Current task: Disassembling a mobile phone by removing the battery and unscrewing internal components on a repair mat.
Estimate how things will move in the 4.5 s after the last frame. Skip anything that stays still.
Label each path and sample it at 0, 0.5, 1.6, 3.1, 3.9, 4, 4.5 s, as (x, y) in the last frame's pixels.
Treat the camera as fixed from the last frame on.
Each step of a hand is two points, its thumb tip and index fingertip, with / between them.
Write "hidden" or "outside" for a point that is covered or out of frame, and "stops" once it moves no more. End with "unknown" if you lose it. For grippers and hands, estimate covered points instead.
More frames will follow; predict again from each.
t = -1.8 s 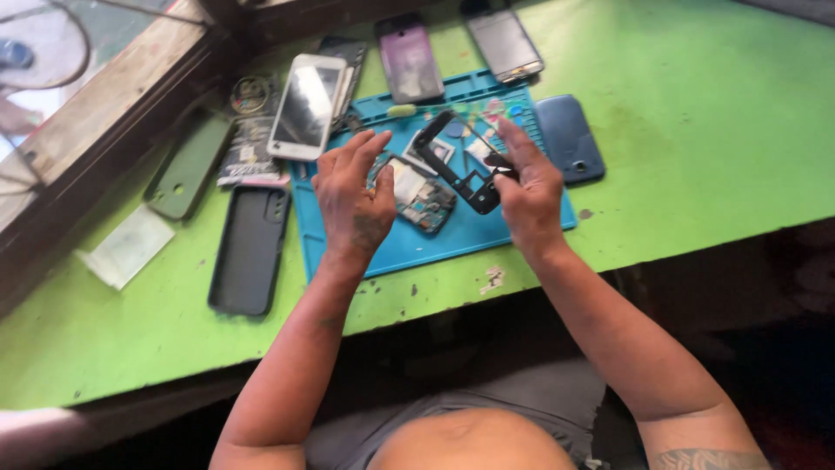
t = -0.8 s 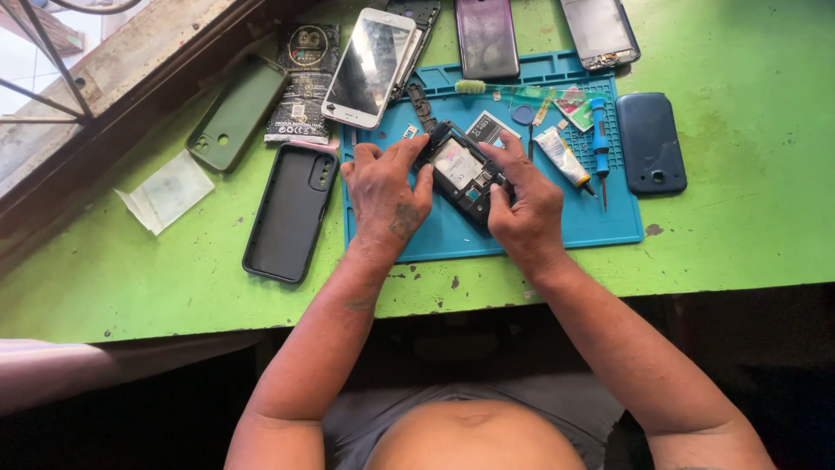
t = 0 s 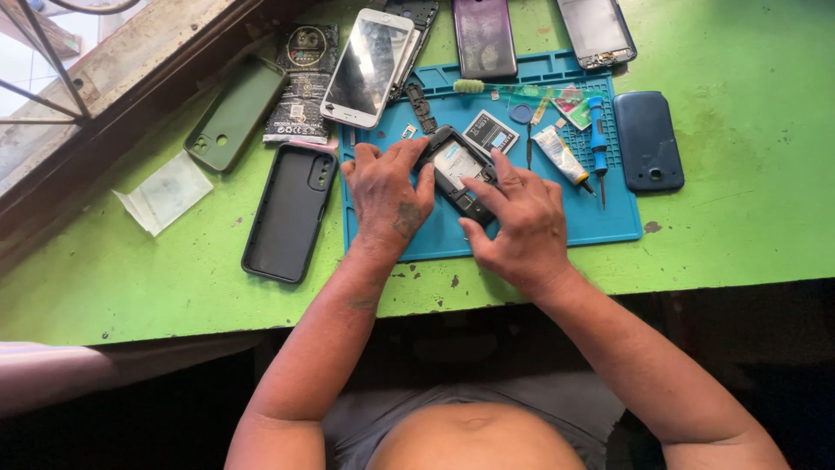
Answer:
opened black smartphone body: (459, 176) (458, 175) (471, 183) (455, 189) (468, 182) (470, 183) (476, 181)
black plastic phone midframe: (461, 175) (460, 175) (474, 187) (459, 187) (475, 180) (475, 182) (485, 179)
left hand: (427, 165)/(425, 142) (423, 163)/(421, 147) (461, 171)/(476, 121) (436, 220)/(425, 181) (479, 201)/(461, 154) (499, 198)/(483, 153) (498, 198)/(482, 156)
right hand: (465, 220)/(466, 181) (470, 221)/(465, 188) (471, 222)/(470, 174) (488, 203)/(481, 187) (495, 196)/(485, 165) (497, 194)/(485, 161) (543, 172)/(538, 150)

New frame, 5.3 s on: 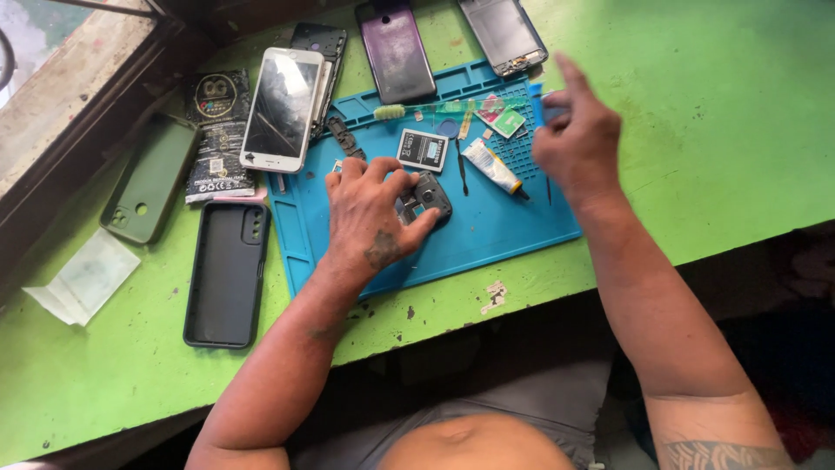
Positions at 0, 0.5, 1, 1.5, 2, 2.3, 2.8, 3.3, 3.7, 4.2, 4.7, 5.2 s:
opened black smartphone body: (414, 204) (424, 216) (427, 213) (428, 213) (428, 212) (427, 212) (424, 214) (419, 220) stops
black plastic phone midframe: (421, 201) (431, 214) (436, 210) (435, 211) (435, 210) (434, 210) (433, 212) (427, 217) stops
blue precision screwdriver: (540, 131) (569, 105) (575, 105) (579, 108) (582, 109) (582, 109) (579, 111) (583, 110) (500, 106) (457, 107) (458, 112) (461, 118)
left hand: (436, 214)/(412, 186) (447, 240)/(429, 189) (451, 241)/(436, 186) (449, 228)/(431, 185) (446, 226)/(430, 182) (448, 224)/(428, 184) (450, 232)/(425, 186) (442, 217)/(420, 186) (423, 199)/(405, 179) (400, 180)/(392, 170) (401, 171)/(395, 167) (402, 172)/(393, 173)
right hand: (549, 124)/(561, 53) (585, 95)/(638, 19) (590, 101)/(632, 35) (592, 107)/(637, 41) (596, 107)/(642, 43) (595, 108)/(640, 42) (592, 111)/(632, 43) (597, 108)/(645, 42) (521, 103)/(560, 14) (477, 105)/(506, 18) (475, 112)/(506, 23) (479, 111)/(516, 29)

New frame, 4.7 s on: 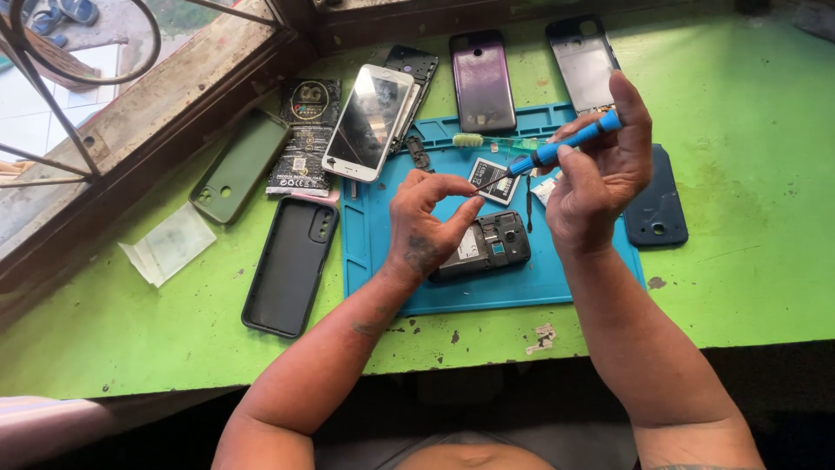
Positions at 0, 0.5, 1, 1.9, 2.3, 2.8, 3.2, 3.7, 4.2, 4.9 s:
blue precision screwdriver: (549, 153) (551, 159) (546, 160) (531, 176) (532, 173) (535, 172) (542, 171) (597, 185) (578, 192) (567, 193)
left hand: (477, 198)/(473, 193) (477, 198)/(468, 198) (478, 202)/(470, 201) (470, 203)/(466, 207) (475, 204)/(466, 207) (475, 204)/(468, 207) (478, 208)/(469, 201) (510, 276)/(513, 235) (508, 289)/(523, 246) (512, 289)/(521, 246)
right hand: (565, 155)/(616, 77) (569, 155)/(626, 84) (564, 158)/(617, 87) (530, 172)/(587, 109) (535, 169)/(599, 103) (537, 170)/(602, 102) (543, 167)/(612, 100) (597, 178)/(672, 120) (581, 186)/(634, 134) (573, 187)/(607, 139)

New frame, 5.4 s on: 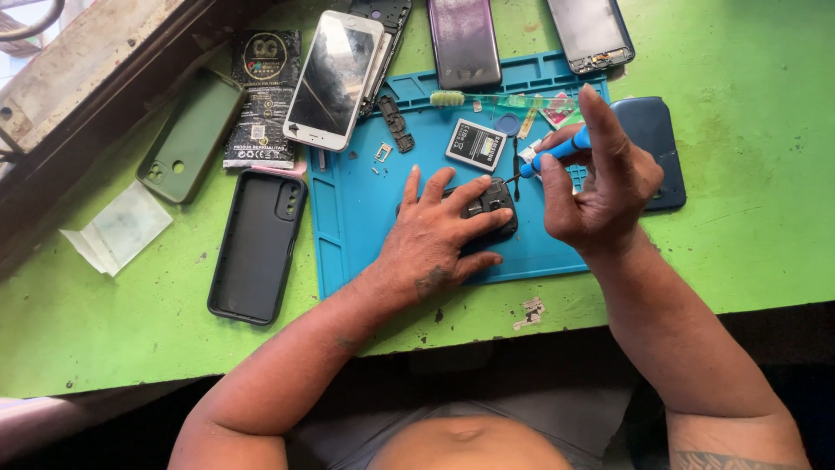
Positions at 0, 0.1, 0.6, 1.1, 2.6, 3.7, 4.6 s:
blue precision screwdriver: (551, 157) (550, 157) (545, 156) (542, 156) (530, 162) stops
right hand: (557, 149)/(586, 94) (557, 149)/(585, 95) (551, 147)/(574, 92) (549, 148)/(570, 94) (522, 156)/(526, 125) (529, 152)/(533, 126) (522, 147)/(537, 128)

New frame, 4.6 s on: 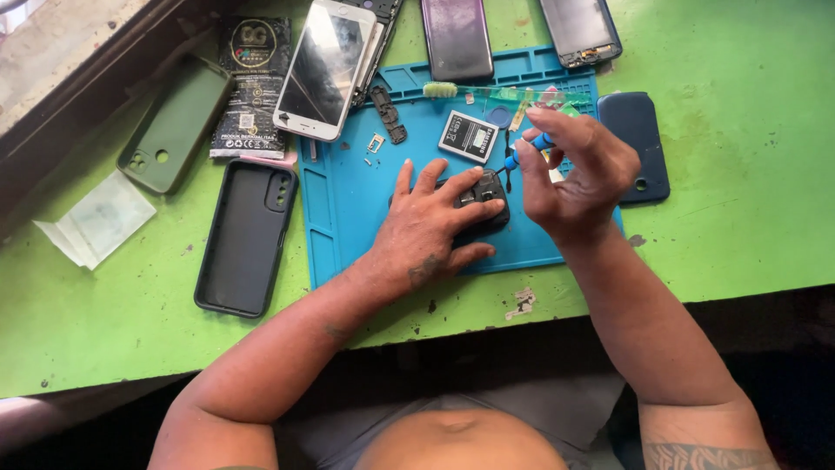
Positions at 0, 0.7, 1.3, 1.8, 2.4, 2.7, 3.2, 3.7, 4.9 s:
black plastic phone midframe: (474, 204) (468, 208) (468, 209) (472, 210) (472, 212) (473, 213) (474, 224) (478, 229) (496, 217)
blue precision screwdriver: (521, 153) (511, 157) (516, 153) (513, 158) (515, 151) (514, 155) (501, 168) (623, 107) (644, 111)
right hand: (515, 137)/(531, 116) (506, 134)/(515, 118) (523, 133)/(519, 110) (499, 139)/(506, 125) (515, 137)/(511, 112) (518, 142)/(514, 113) (507, 152)/(493, 126) (652, 93)/(743, 33) (671, 99)/(734, 45)

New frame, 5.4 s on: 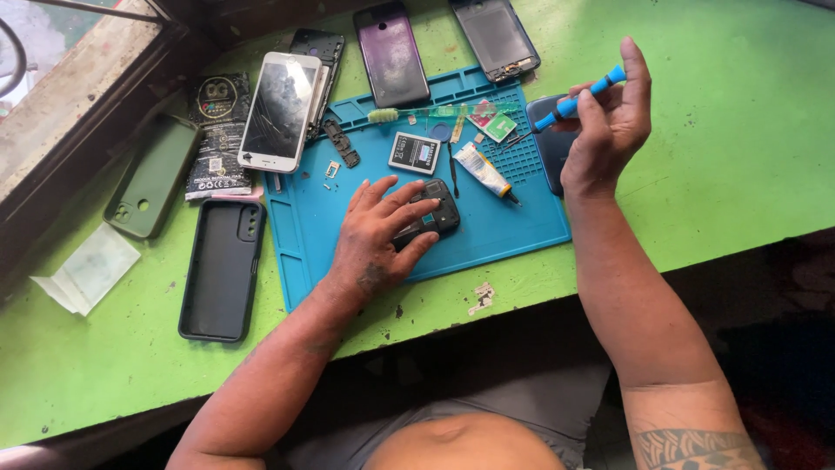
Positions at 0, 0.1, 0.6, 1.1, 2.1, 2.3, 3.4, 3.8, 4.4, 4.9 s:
blue precision screwdriver: (566, 110) (568, 108) (571, 105) (575, 105) (581, 105) (572, 109) (575, 108) (551, 112) (481, 93) (482, 96)
left hand: (435, 237)/(434, 202) (432, 232)/(428, 199) (501, 167)/(483, 143) (509, 151)/(499, 150) (491, 152)/(487, 150) (490, 153)/(486, 148) (497, 158)/(495, 141) (491, 172)/(486, 146) (436, 162)/(427, 139) (437, 162)/(433, 146)
right hand: (588, 97)/(629, 44) (590, 99)/(633, 43) (593, 95)/(637, 43) (597, 96)/(642, 43) (605, 96)/(650, 45) (592, 99)/(635, 45) (601, 98)/(639, 50) (577, 90)/(606, 42) (495, 71)/(515, 21) (496, 75)/(519, 25)

